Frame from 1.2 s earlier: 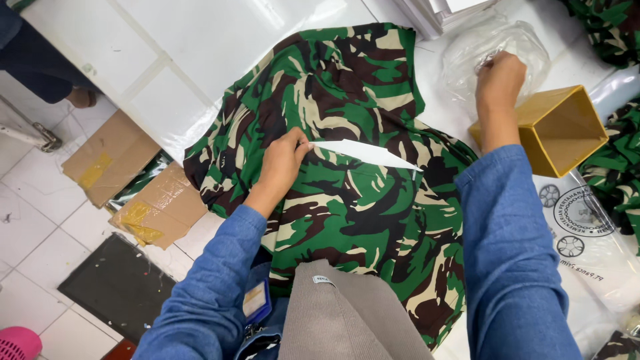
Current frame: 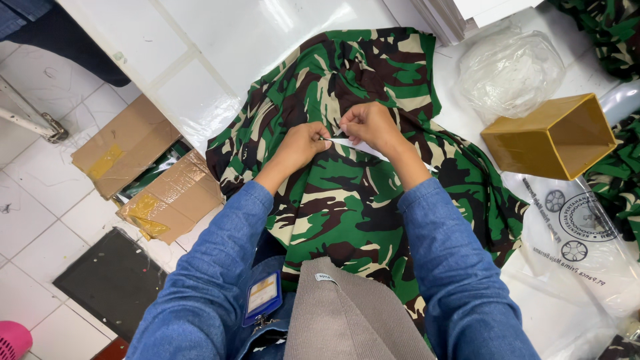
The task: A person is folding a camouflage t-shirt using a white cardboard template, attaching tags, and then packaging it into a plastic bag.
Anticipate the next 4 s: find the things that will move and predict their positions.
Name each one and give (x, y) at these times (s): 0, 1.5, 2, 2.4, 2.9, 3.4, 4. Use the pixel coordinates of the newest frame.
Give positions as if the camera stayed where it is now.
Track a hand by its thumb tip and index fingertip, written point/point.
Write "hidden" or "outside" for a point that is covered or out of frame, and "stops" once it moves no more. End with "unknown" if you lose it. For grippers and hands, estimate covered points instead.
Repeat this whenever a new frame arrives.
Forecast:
folded camouflage t-shirt with white cardboard insert: (348, 210) (348, 218) (372, 240) (433, 290) (548, 296) (557, 311) (557, 311)
small clear plastic clip: (338, 130) (329, 145) hidden hidden hidden hidden hidden
left hand: (331, 154)/(330, 145) (329, 152)/(328, 148) (340, 219)/(338, 205) (426, 279)/(405, 249) (334, 224)/(343, 197) (308, 171)/(308, 138) (324, 176)/(330, 142)
right hand: (345, 137)/(342, 135) (328, 140)/(330, 142) (407, 269)/(436, 271) (445, 334)/(456, 326) (510, 291)/(542, 296) (427, 260)/(443, 246) (468, 299)/(496, 287)

